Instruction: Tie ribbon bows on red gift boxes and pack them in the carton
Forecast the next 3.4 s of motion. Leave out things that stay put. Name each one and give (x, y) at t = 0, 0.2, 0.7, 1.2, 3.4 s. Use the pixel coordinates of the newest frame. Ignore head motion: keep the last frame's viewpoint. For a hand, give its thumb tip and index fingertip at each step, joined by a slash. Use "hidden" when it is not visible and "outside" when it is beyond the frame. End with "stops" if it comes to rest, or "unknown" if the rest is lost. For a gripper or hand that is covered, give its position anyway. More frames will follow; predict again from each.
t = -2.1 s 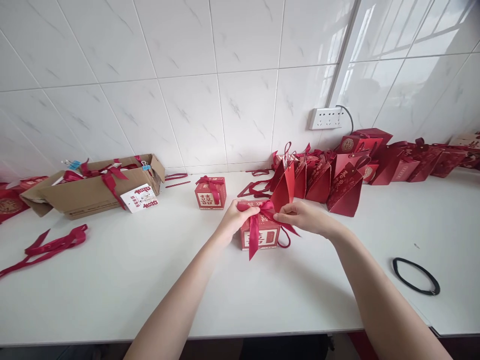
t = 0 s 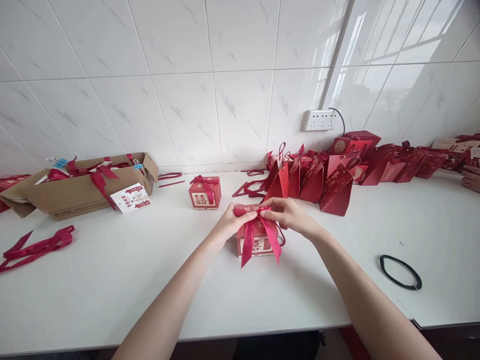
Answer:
red gift box with ribbon bow: (257, 233) (257, 233) (256, 233) (253, 210) hidden
left hand: (258, 210)/(247, 209) (261, 213)/(248, 210) (244, 212)/(248, 210) (232, 195)/(234, 187) unknown
right hand: (259, 209)/(261, 214) (259, 206)/(273, 216) (271, 231)/(262, 196) (264, 230)/(260, 185) unknown

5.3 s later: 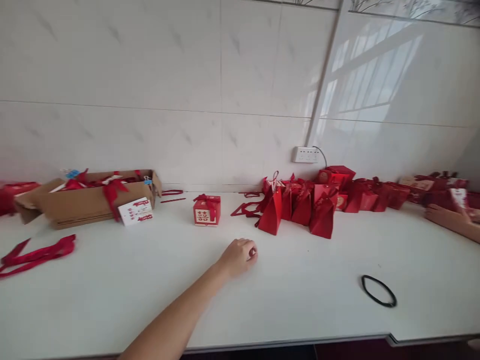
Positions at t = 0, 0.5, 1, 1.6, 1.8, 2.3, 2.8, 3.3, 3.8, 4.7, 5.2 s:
red gift box with ribbon bow: (207, 210) (206, 213) (216, 213) (256, 226) (254, 227) (254, 223) (254, 221) (256, 221) (256, 220) (254, 227) (251, 226)
left hand: (255, 253)/(255, 255) (206, 215)/(190, 210) (199, 213)/(199, 213) (248, 235)/(245, 229) (237, 221)/(236, 228) (241, 227)/(236, 235) (242, 228)/(239, 235) (249, 239)/(248, 244) (250, 250)/(246, 249) (241, 223)/(237, 223) (235, 229)/(231, 230)

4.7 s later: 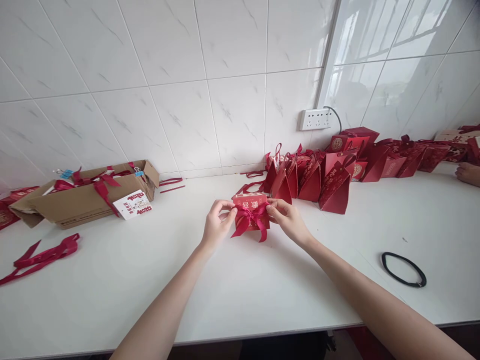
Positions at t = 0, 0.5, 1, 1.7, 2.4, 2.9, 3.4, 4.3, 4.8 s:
left hand: (237, 209)/(234, 208) (232, 215)/(228, 217) (239, 215)/(242, 208) (240, 211)/(236, 220) (241, 212)/(235, 217) (248, 215)/(233, 196) (248, 213)/(234, 203) (239, 213)/(233, 205) (251, 216)/(233, 206)
right hand: (267, 204)/(269, 214) (265, 206)/(269, 218) (270, 202)/(277, 214) (267, 206)/(273, 217) (269, 202)/(277, 213) (267, 204)/(274, 216) (255, 225)/(263, 219) (249, 244)/(245, 248) (253, 246)/(251, 253)

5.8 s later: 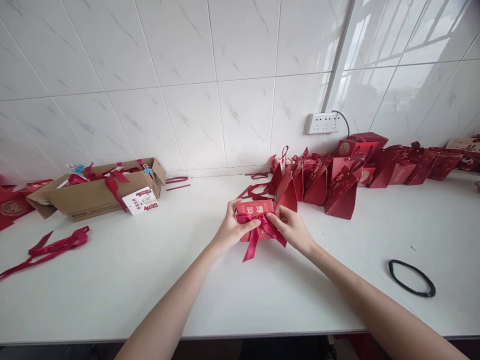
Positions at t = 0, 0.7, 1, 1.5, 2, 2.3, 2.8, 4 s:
red gift box with ribbon bow: (256, 219) (257, 216) (258, 216) (265, 208) stops
left hand: (260, 219)/(242, 202) (240, 210)/(241, 211) (240, 211)/(240, 215) (252, 222)/(256, 219) (253, 223)/(253, 225) (237, 205)/(238, 204) (234, 213)/(245, 217) (241, 213)/(242, 214)
right hand: (268, 211)/(280, 221) (273, 206)/(280, 218) (264, 221)/(274, 210) (262, 231)/(277, 191) (259, 235)/(273, 196) (262, 236)/(272, 196) (264, 236)/(271, 196) (267, 233)/(274, 193)

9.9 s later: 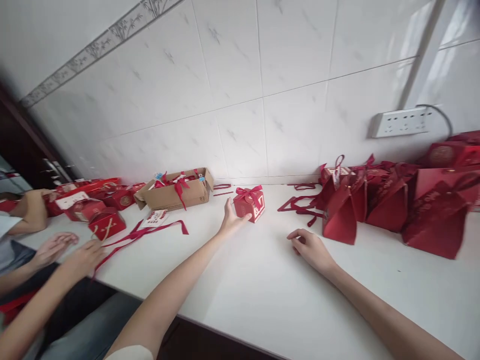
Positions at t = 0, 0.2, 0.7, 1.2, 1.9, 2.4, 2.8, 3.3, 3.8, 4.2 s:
red petal-top gift box with ribbon bow: (250, 204) (253, 203) (304, 216) (303, 238) (306, 240) (309, 235) (298, 230) (300, 232) (304, 242) (306, 249)
left hand: (233, 203)/(228, 196) (259, 202)/(238, 191) (298, 227)/(280, 208) unknown
right hand: (296, 242)/(289, 241) (295, 240)/(289, 240) (323, 213)/(314, 205) (321, 222)/(313, 214) (323, 217)/(323, 231) (322, 215)/(319, 225) (314, 222)/(324, 238) (318, 216)/(323, 231) (302, 245)/(307, 231) (307, 241)/(300, 232)

